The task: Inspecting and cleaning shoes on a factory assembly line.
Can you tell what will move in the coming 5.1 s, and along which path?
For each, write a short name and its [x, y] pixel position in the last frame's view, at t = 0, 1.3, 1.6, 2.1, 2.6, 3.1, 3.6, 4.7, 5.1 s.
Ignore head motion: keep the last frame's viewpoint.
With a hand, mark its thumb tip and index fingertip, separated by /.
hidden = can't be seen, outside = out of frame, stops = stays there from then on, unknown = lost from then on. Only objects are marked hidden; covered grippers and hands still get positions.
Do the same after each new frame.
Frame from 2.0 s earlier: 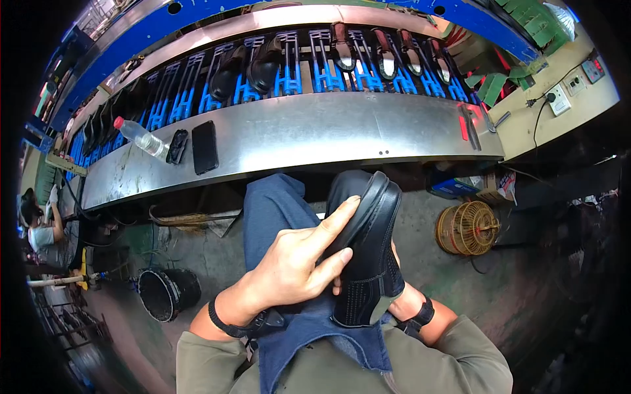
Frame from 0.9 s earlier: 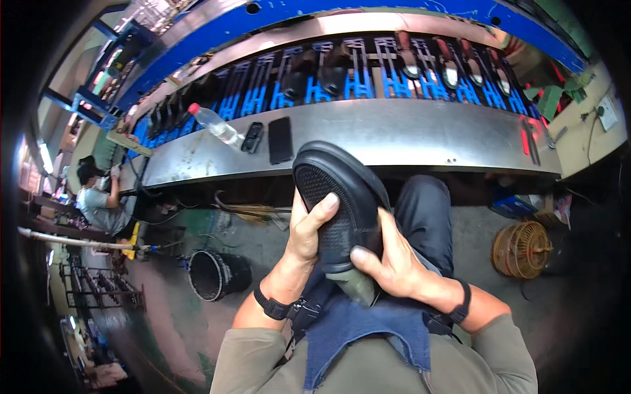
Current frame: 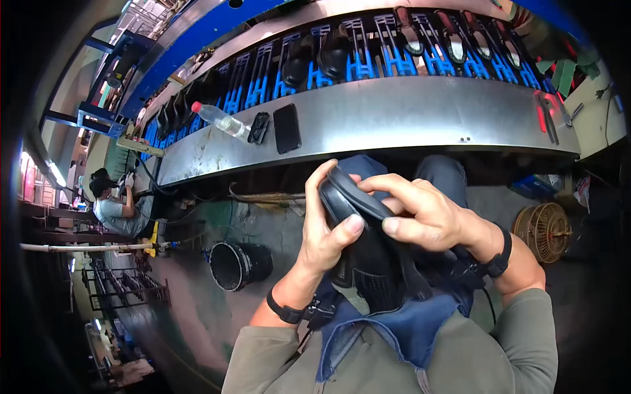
black shoe on green last: [367, 246] [395, 182] [400, 168] [401, 133] [406, 164] [398, 189] [430, 228] [355, 63] [345, 48]
black shoe on green last: [409, 32] [409, 32] hidden hidden hidden hidden hidden [405, 62] [439, 108]
black rubber sole: [380, 215] [401, 222] [410, 214] [409, 171] [410, 214] [420, 198] [436, 207] hidden hidden
left hand: [358, 220]/[329, 161] [401, 212]/[405, 205] [400, 252]/[406, 241] [402, 178]/[395, 164] [407, 234]/[403, 169] [315, 143]/[337, 114] [371, 220]/[379, 207] [361, 61]/[341, 49] outside
right hand: [384, 230]/[362, 183] [418, 207]/[421, 201] [430, 250]/[430, 233] [412, 179]/[418, 156] [426, 203]/[408, 181] [402, 140]/[411, 97] [473, 251]/[465, 221] [398, 50]/[398, 33] [451, 153]/[466, 130]

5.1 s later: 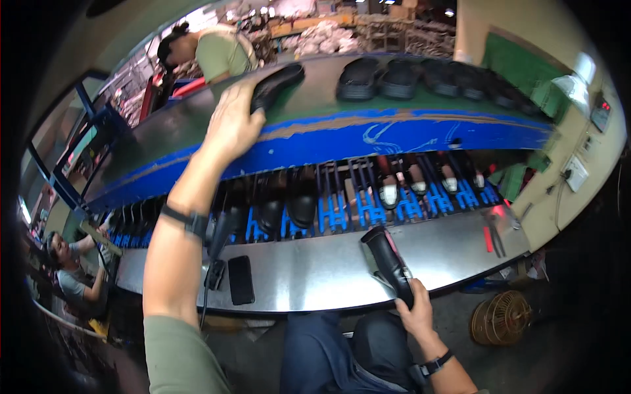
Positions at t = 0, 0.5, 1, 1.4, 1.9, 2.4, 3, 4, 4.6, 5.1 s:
black shoe on green last: [388, 264] [401, 292] [382, 372] [401, 366] outside outside outside [400, 389] [390, 390] [391, 385]
black rubber sole: [273, 87] [317, 343] [320, 366] outside outside outside outside [377, 382] [368, 370] [374, 372]
left hand: [260, 105]/[257, 86] outside [305, 326]/[304, 315] [253, 353]/[300, 358] [294, 386]/[335, 381] outside/[351, 389] outside/[345, 389] outside/[374, 371] outside/[367, 366] outside/[369, 365]
right hand: [400, 302]/[414, 280] [419, 301]/[428, 273] [409, 362]/[375, 364] [425, 361]/[380, 371] outside outside outside [415, 368]/[384, 367] [408, 372]/[373, 369] [409, 365]/[374, 368]

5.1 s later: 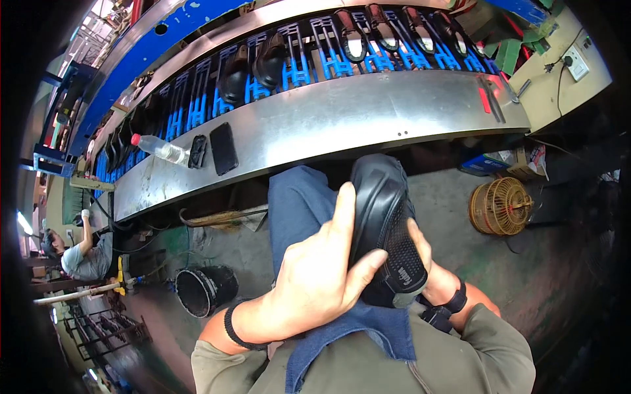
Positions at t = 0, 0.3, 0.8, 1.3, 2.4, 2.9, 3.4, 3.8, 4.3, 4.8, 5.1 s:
black shoe on green last: [387, 239] [282, 245] [278, 267] [288, 263] [331, 202] [328, 157] [331, 136] [294, 177] [319, 251] [320, 207] [265, 102]
black rubber sole: [363, 212] [301, 199] [306, 235] [296, 224] [342, 249] [334, 183] [339, 166] [332, 224] [321, 223] [321, 173] [257, 120]
left hand: [367, 247]/[350, 182] [246, 214]/[280, 187] [243, 237]/[296, 204] [239, 226]/[305, 211] [336, 300]/[337, 290] [328, 194]/[322, 178] [337, 174]/[334, 157] [312, 230]/[311, 152] [345, 251]/[284, 189] [338, 205]/[302, 168] [241, 84]/[227, 83]
right hand: [407, 213]/[366, 216] [313, 289]/[315, 221] [311, 228]/[281, 196] [320, 271]/[303, 217] [384, 289]/[377, 284] [342, 195]/[350, 172] [345, 168]/[351, 151] [381, 172]/[312, 168] [327, 246]/[312, 183] [336, 187]/[341, 156] [350, 95]/[351, 90]

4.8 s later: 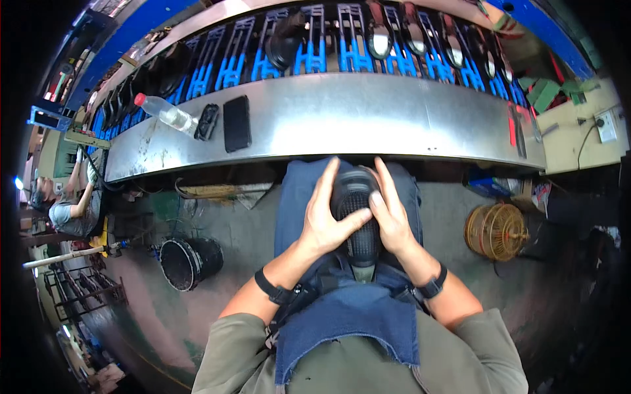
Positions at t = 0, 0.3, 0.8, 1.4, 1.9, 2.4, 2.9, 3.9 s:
black shoe on green last: [358, 219] [312, 88] [236, 69] [235, 59] [235, 45] stops
black shoe on green last: [379, 32] [379, 32] [375, 44] [423, 113] [458, 214] [411, 253] [406, 275] [400, 314]
black rubber sole: [355, 175] [294, 100] hidden hidden hidden hidden hidden hidden
black rubber sole: hidden hidden hidden outside [317, 216] [318, 233] [331, 246] [363, 268]
left hand: [366, 213]/[334, 164] [284, 55]/[265, 50] [234, 66]/[239, 77] outside [356, 273]/[346, 268] [285, 186]/[304, 157] [267, 180]/[335, 178] [357, 290]/[399, 248]
right hand: [371, 195]/[379, 161] [401, 98]/[397, 91] [367, 55]/[385, 31] [421, 160]/[444, 135] [466, 162]/[467, 140] [426, 248]/[398, 241] [437, 256]/[387, 243] [429, 287]/[373, 264]

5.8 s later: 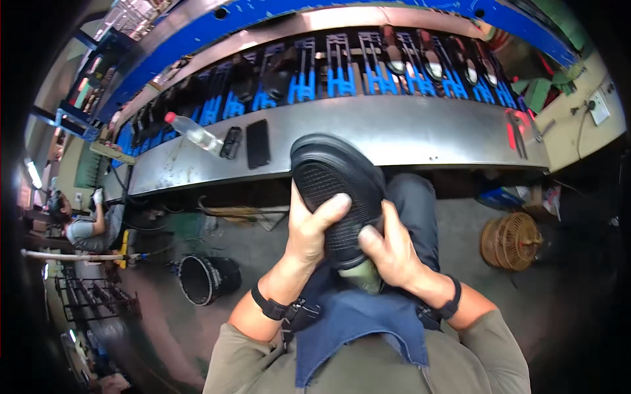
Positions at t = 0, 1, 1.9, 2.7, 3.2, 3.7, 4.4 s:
black shoe on green last: [340, 215] [351, 248] [370, 206] [375, 176] [377, 193] [356, 224] [405, 181]
black rubber sole: [350, 158] [379, 216] [379, 261] [377, 182] [377, 213] [363, 179] hidden
left hand: [349, 209]/[337, 169] [332, 191]/[361, 194] [373, 299]/[380, 291] [367, 185]/[364, 169] [367, 184]/[383, 164] [347, 194]/[344, 177] [393, 220]/[383, 184]
right hand: [374, 236]/[370, 206] [391, 288]/[383, 255] [405, 296]/[406, 283] [380, 190]/[390, 167] [396, 184]/[372, 176] [369, 213]/[373, 178] [442, 154]/[421, 163]

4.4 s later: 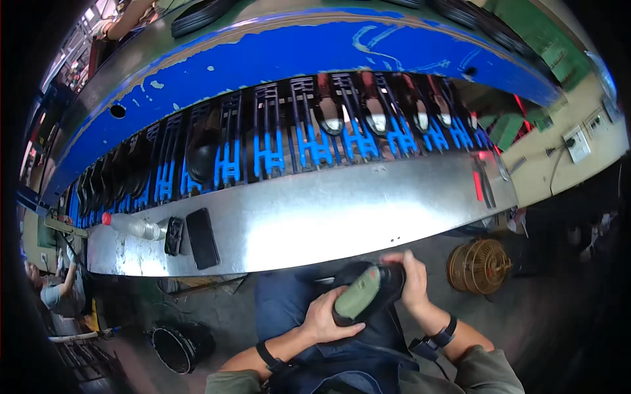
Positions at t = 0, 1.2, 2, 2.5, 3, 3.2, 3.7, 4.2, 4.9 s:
black shoe on green last: [367, 294] [233, 144] stops
black shoe on green last: [329, 105] [352, 208] [378, 349] [382, 351] outside outside outside outside [394, 372]
black rubber sole: [204, 14] [188, 19] [295, 339] [296, 386] [320, 391] [323, 391] [327, 393] [336, 372] [373, 368]
left hand: [358, 320]/[343, 282] [187, 54]/[174, 39] [259, 299]/[252, 283] [222, 349]/[281, 340] outside/[337, 372] outside/[343, 373] outside/[344, 376] outside/[340, 377] [357, 386]/[357, 345]
right hand: [406, 247]/[382, 254] [374, 239]/[380, 218] [401, 329]/[372, 325] [412, 317]/[359, 332] [376, 388]/[345, 377] [377, 386]/[350, 377] [375, 386]/[351, 380] [380, 371]/[352, 370] [411, 341]/[369, 342]

